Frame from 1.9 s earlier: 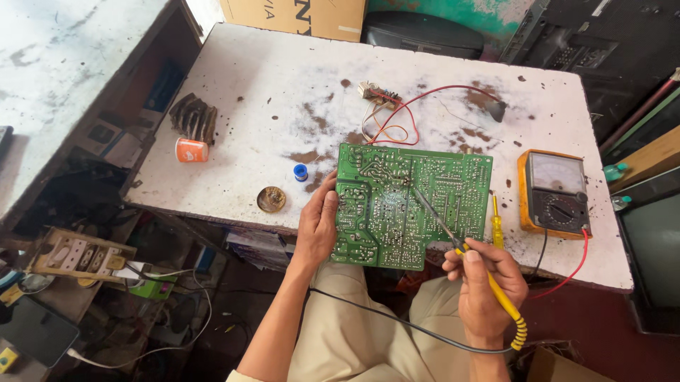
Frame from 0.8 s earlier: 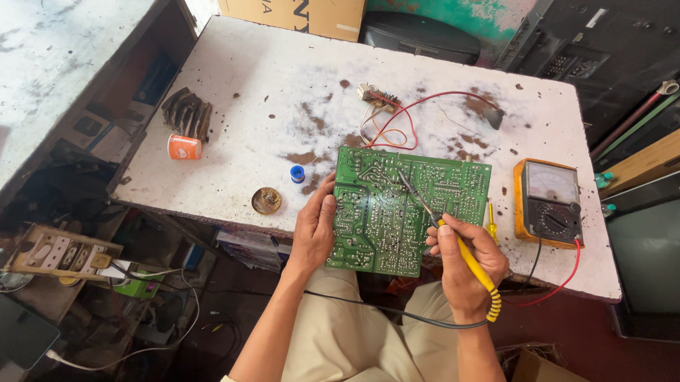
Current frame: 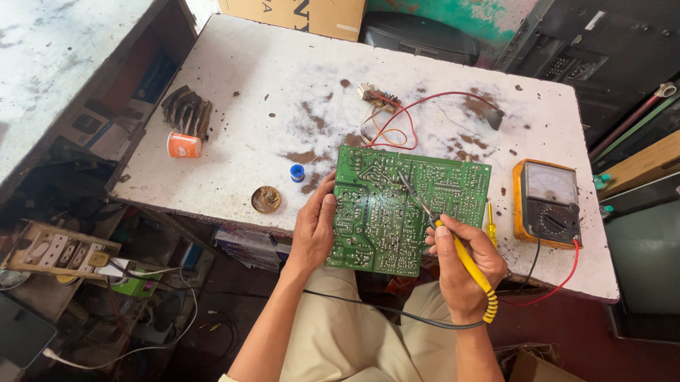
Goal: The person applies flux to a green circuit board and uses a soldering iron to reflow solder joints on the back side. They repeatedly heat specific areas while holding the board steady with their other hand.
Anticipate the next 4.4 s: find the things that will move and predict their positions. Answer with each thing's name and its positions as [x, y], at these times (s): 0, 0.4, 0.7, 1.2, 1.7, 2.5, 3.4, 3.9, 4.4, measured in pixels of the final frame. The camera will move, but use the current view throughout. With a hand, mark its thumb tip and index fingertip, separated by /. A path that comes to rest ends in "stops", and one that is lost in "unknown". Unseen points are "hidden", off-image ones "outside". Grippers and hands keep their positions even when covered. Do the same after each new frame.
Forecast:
yellow soldering iron: [442, 228] [447, 226] [450, 225] [456, 220] [520, 294] [536, 314] [450, 222] [448, 224] [443, 224]
right hand: [442, 231]/[444, 217] [452, 227]/[449, 217] [464, 221]/[455, 217] [471, 216]/[462, 218] [541, 295]/[525, 295] [557, 317]/[543, 307] [449, 225]/[453, 211] [444, 225]/[448, 211] [438, 224]/[440, 209]

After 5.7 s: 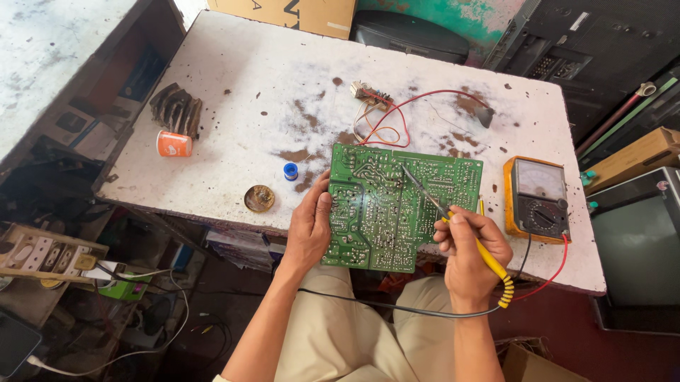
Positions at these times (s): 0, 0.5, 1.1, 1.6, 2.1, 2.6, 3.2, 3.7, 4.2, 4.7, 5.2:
yellow soldering iron: [452, 218] [454, 219] [452, 221] [450, 220] [456, 215] [461, 224] [515, 307] [523, 315] [360, 225] [309, 210] [458, 223]
left hand: [327, 194]/[334, 176] [326, 193]/[332, 176] [327, 193]/[333, 176] [327, 194]/[333, 176] [326, 193]/[332, 176] [326, 193]/[333, 176] [324, 194]/[327, 174] [320, 194]/[323, 176] [331, 196]/[334, 174] [345, 212]/[332, 173] [330, 196]/[336, 175]
right hand: [458, 218]/[454, 209] [469, 216]/[458, 209] [466, 218]/[459, 210] [463, 218]/[456, 210] [471, 212]/[462, 211] [478, 221]/[466, 219] [534, 305]/[516, 297] [543, 320]/[526, 311] [352, 225]/[346, 214] [299, 204]/[302, 198] [463, 224]/[460, 215]

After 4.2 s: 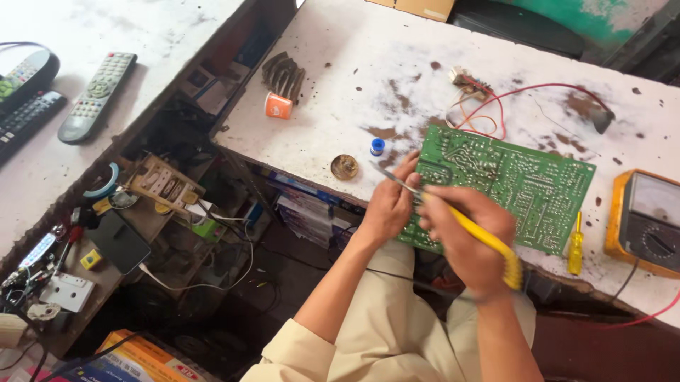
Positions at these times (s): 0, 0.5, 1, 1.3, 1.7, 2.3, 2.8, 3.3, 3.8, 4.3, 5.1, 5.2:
yellow soldering iron: [446, 209] [396, 185] [553, 229] [544, 223] [544, 223] [537, 221] [549, 220] [548, 224] [546, 224] [594, 309] [603, 357] [599, 357]
left hand: [414, 179]/[420, 158] [424, 197]/[418, 156] [416, 177]/[424, 158] [416, 177]/[423, 158] unknown
right hand: [438, 207]/[433, 196] [388, 178]/[390, 173] [559, 231]/[558, 221] [549, 225]/[548, 214] [551, 227]/[549, 216] [540, 225]/[546, 211] [556, 221]/[552, 212] [569, 222]/[556, 220] [568, 222]/[554, 222] [618, 309]/[597, 310] [626, 361]/[603, 358] [623, 360]/[600, 360]

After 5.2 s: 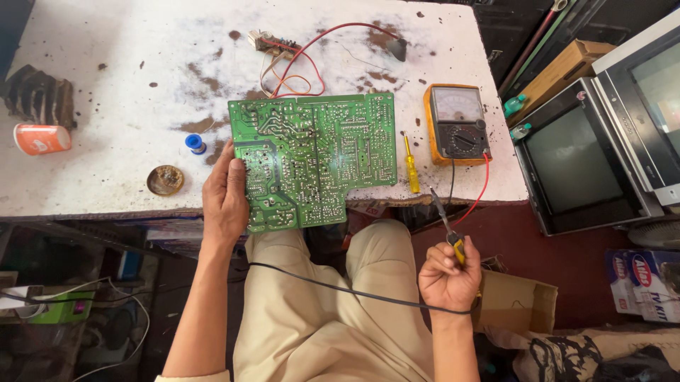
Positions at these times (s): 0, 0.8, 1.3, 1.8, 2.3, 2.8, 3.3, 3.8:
yellow soldering iron: [456, 245] [395, 244] [166, 319] [174, 308] [214, 332] [326, 293] [335, 255] [334, 247]
thin metal file: hidden hidden hidden hidden hidden [341, 258] [443, 281] [389, 237]
left hand: [237, 161]/[240, 138] [221, 184]/[223, 162] [191, 327]/[192, 306] [190, 314]/[185, 298] [220, 342]/[214, 323] [324, 308]/[324, 289] [337, 262]/[334, 249] [333, 258]/[336, 251]
right hand: [471, 239]/[456, 247] [401, 251]/[403, 236] [193, 329]/[179, 299] [296, 236]/[296, 231] [264, 199]/[263, 195] [354, 283]/[347, 284] [437, 303]/[423, 295] [387, 259]/[388, 243]

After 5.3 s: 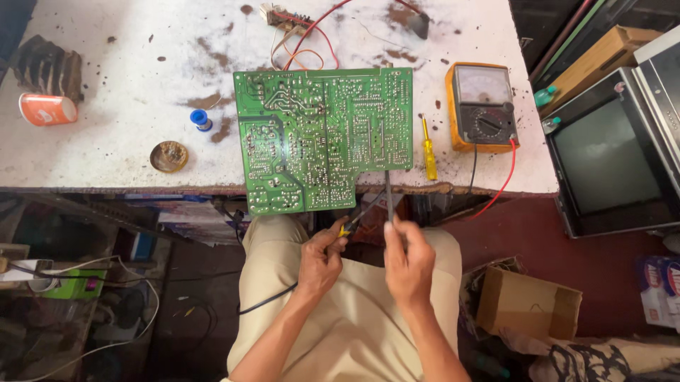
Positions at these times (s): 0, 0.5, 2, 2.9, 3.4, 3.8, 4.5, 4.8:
yellow soldering iron: [345, 229] [346, 228] [341, 224] [221, 272] [234, 232] [225, 218] [458, 179] [409, 209]
thin metal file: [390, 210] [404, 224] [417, 255] hidden hidden hidden hidden hidden
left hand: [340, 240]/[345, 220] [340, 237]/[346, 219] [335, 233]/[342, 215] [234, 281]/[242, 256] [240, 244]/[264, 228] [219, 267]/[248, 226] [234, 323]/[237, 313] [228, 326]/[247, 310]
right hand: [390, 237]/[387, 236] [409, 251]/[405, 248] [416, 285]/[413, 281] [282, 207]/[279, 196] [251, 278]/[247, 266] [253, 252]/[262, 210] [487, 189]/[461, 185] [440, 216]/[422, 194]

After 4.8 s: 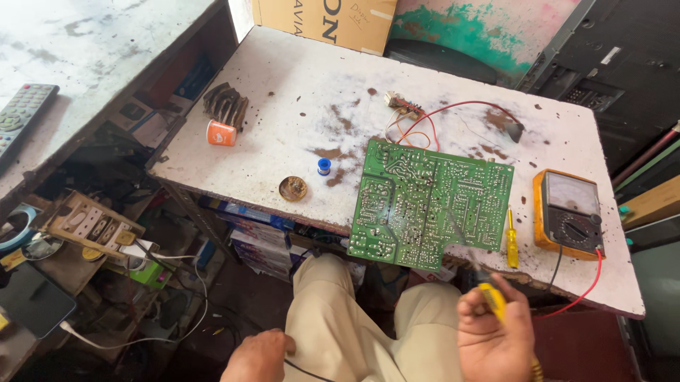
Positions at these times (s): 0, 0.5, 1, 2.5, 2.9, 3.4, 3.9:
yellow soldering iron: [490, 292] [344, 273] [254, 184] [251, 167] stops
small yellow screwdriver: [511, 239] [511, 239] [512, 233] [410, 179] [409, 173] [404, 174] [419, 179]
left hand: [276, 357]/[295, 347] [345, 293]/[350, 284] [257, 198]/[247, 189] [254, 180]/[246, 169] [257, 183]/[245, 171] [254, 183]/[239, 169] [313, 214]/[313, 197]
right hand: [518, 308]/[501, 282] [335, 315]/[359, 271] [518, 251]/[529, 246] [410, 185]/[411, 170] [412, 187]/[411, 171] [411, 189]/[410, 173] [417, 184]/[420, 170]

